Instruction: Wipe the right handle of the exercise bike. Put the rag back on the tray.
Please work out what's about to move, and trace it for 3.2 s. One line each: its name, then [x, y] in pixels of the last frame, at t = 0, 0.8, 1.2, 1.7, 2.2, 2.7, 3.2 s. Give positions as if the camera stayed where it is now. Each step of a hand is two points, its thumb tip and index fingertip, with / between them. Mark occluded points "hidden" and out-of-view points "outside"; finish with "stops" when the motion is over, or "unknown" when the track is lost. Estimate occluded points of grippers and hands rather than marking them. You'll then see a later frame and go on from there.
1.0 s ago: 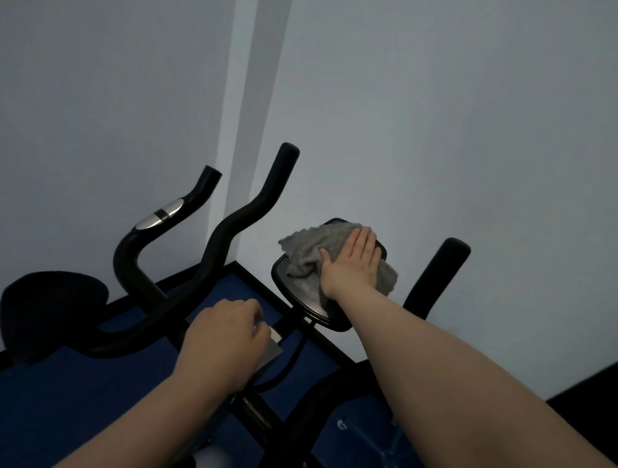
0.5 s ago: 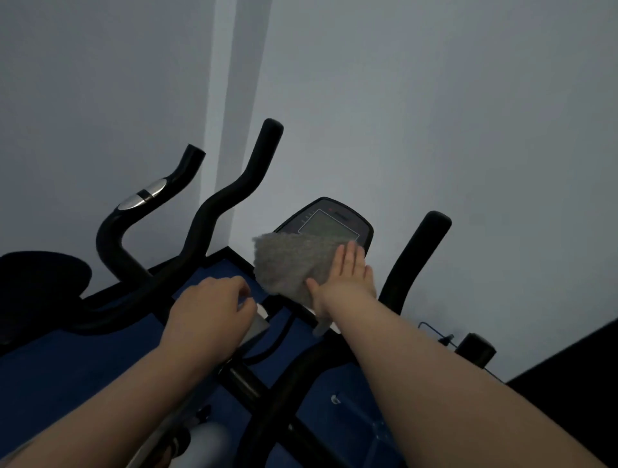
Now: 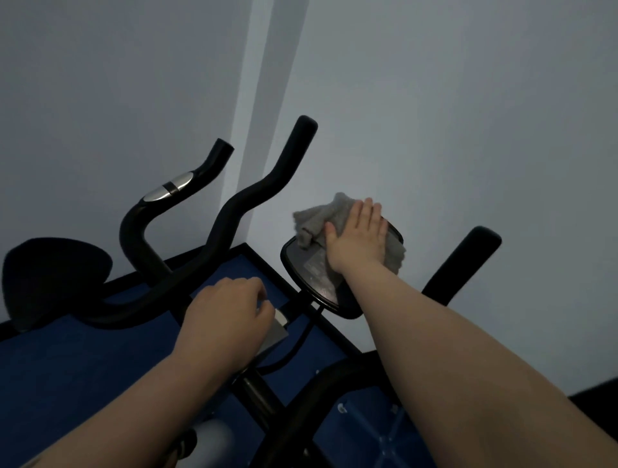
gray cleaning rag: [338, 232] [316, 249] [302, 316] outside outside outside outside
left hand: [269, 287]/[268, 285] [263, 285]/[262, 287] [240, 291]/[256, 289] outside outside outside outside
right hand: [330, 222]/[362, 199] [323, 246]/[332, 222] [310, 285]/[316, 307] outside outside outside outside

